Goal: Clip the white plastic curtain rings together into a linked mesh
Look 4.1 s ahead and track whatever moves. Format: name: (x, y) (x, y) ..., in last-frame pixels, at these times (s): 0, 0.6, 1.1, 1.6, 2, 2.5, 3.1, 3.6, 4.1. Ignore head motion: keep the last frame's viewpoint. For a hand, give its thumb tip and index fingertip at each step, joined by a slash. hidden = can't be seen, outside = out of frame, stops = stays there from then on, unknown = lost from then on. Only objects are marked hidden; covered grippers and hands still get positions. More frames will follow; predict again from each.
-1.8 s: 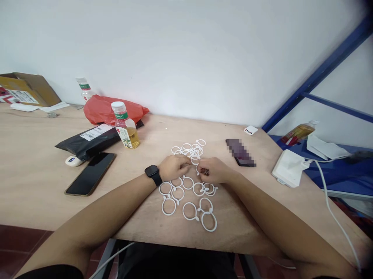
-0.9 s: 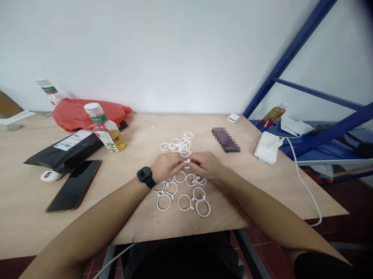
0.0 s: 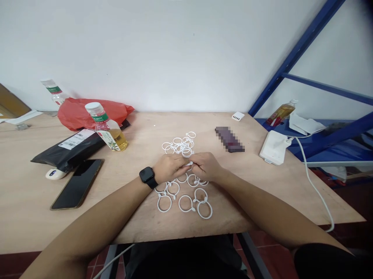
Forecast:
white plastic curtain ring: (190, 164) (203, 168) (196, 162) (186, 157) (184, 160) (184, 161) (187, 152) (187, 152) hidden
white plastic curtain ring: (181, 177) (181, 177) (181, 177) (181, 177) (181, 177) (181, 177) (181, 177) (181, 164) (183, 163)
left hand: (190, 167)/(188, 166) (178, 153)/(173, 156) (179, 159)/(185, 157) (181, 156)/(186, 156) (180, 159)/(187, 156) (178, 160)/(185, 159) (179, 159)/(183, 150) (179, 160)/(181, 160) (186, 163)/(187, 157)
right hand: (193, 165)/(193, 168) (208, 158)/(198, 156) (197, 158)/(197, 159) (191, 158)/(189, 156) (188, 161)/(188, 159) (187, 163)/(188, 161) (193, 155)/(192, 153) (193, 155)/(191, 153) (187, 165)/(185, 163)

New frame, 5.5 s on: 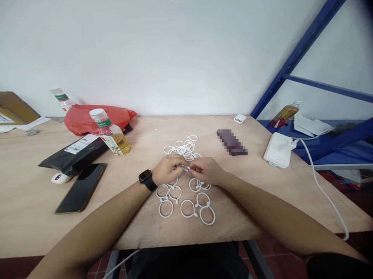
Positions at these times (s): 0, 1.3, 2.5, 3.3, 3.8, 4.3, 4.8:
white plastic curtain ring: (173, 181) (183, 162) (191, 168) (198, 156) hidden hidden hidden
white plastic curtain ring: (195, 184) (195, 184) (195, 184) (193, 184) (186, 168) (191, 174) (188, 170)
left hand: (180, 166)/(189, 168) (180, 157)/(181, 158) (189, 171)/(187, 173) (192, 180)/(192, 180) (183, 163)/(183, 164) (190, 168)/(187, 170) (192, 171)/(186, 171)
right hand: (190, 170)/(191, 171) (187, 172)/(190, 165) (200, 166)/(190, 168) (198, 155)/(190, 148) (191, 166)/(191, 167) (193, 165)/(193, 170) (194, 170)/(193, 172)

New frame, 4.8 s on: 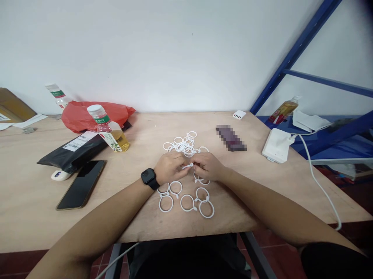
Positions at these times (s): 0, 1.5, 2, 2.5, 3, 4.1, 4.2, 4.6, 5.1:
white plastic curtain ring: (199, 176) (191, 164) (189, 162) (189, 162) (189, 164) (183, 162) stops
left hand: (191, 166)/(185, 167) (187, 164)/(191, 161) (184, 162)/(186, 162) (185, 163)/(186, 161) (184, 163)/(187, 161) (180, 164)/(187, 163) stops
right hand: (194, 166)/(192, 168) (191, 161)/(190, 164) (190, 163)/(186, 161) (191, 162)/(186, 160) (190, 162)/(186, 162) stops

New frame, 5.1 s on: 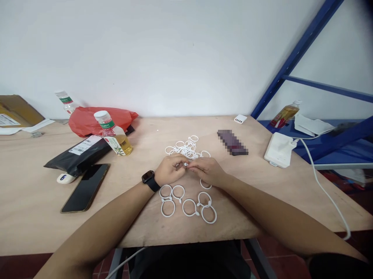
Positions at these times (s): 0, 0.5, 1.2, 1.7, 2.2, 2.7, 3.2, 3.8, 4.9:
white plastic curtain ring: (184, 165) (189, 157) hidden hidden hidden hidden hidden hidden hidden
white plastic curtain ring: (206, 183) (206, 183) (206, 183) (195, 169) (193, 165) (188, 163) (187, 162) (186, 165) (187, 161)
left hand: (182, 167)/(189, 167) (185, 161)/(189, 153) (186, 165)/(191, 163) (188, 164)/(192, 161) (189, 165)/(192, 160) (186, 163)/(188, 160) (183, 161)/(187, 156) (180, 162)/(188, 160) (179, 187)/(183, 188)
right hand: (190, 167)/(186, 168) (194, 159)/(190, 158) (204, 170)/(204, 168) (197, 163)/(195, 165) (195, 162)/(192, 163) (191, 165)/(194, 168) (191, 162)/(192, 167) (189, 165)/(191, 169) (193, 162)/(192, 161)

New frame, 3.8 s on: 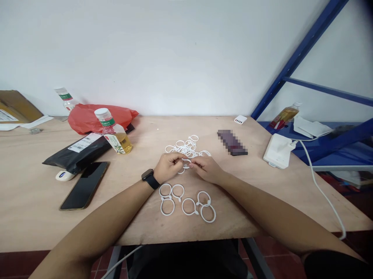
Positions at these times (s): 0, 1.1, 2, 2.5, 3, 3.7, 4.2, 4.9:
white plastic curtain ring: (178, 191) (178, 190) (189, 168) (191, 169) (195, 160) hidden hidden hidden
white plastic curtain ring: (166, 190) (166, 190) (166, 190) (166, 190) (167, 188) (187, 169) (188, 174) (189, 175)
left hand: (180, 161)/(188, 159) (178, 186)/(183, 187) (187, 165)/(187, 165) (189, 170)/(186, 170) (169, 185)/(169, 179) (182, 165)/(180, 167) (188, 172)/(181, 175) (192, 177)/(184, 178)
right hand: (190, 164)/(191, 169) (193, 161)/(192, 160) (192, 167)/(190, 168) (196, 167)/(190, 170) (199, 155)/(191, 151) (190, 167)/(187, 168) (191, 171)/(192, 173) (192, 175)/(194, 177)

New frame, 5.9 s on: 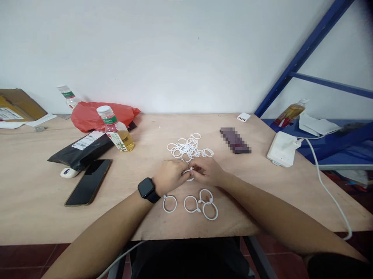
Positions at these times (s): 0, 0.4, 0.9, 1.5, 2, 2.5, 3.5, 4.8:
white plastic curtain ring: (189, 174) (190, 172) (191, 171) (196, 156) hidden hidden hidden hidden
white plastic curtain ring: (170, 204) (170, 204) (170, 204) (170, 204) (181, 181) (184, 166) (187, 169) hidden
white plastic curtain ring: (191, 204) (191, 204) (191, 204) (191, 204) (191, 204) (191, 204) (191, 204) (191, 165)
left hand: (189, 172)/(184, 173) (191, 169)/(186, 172) (193, 170)/(189, 172) (187, 173)/(186, 161) (180, 176)/(181, 176) (189, 166)/(190, 165) (181, 163)/(187, 168) (188, 166)/(189, 162)
right hand: (191, 171)/(191, 171) (194, 168)/(191, 169) (198, 168)/(193, 172) (201, 155)/(194, 155) (195, 158)/(192, 156) (190, 168)/(190, 170) (190, 173)/(192, 174) (195, 165)/(192, 167)

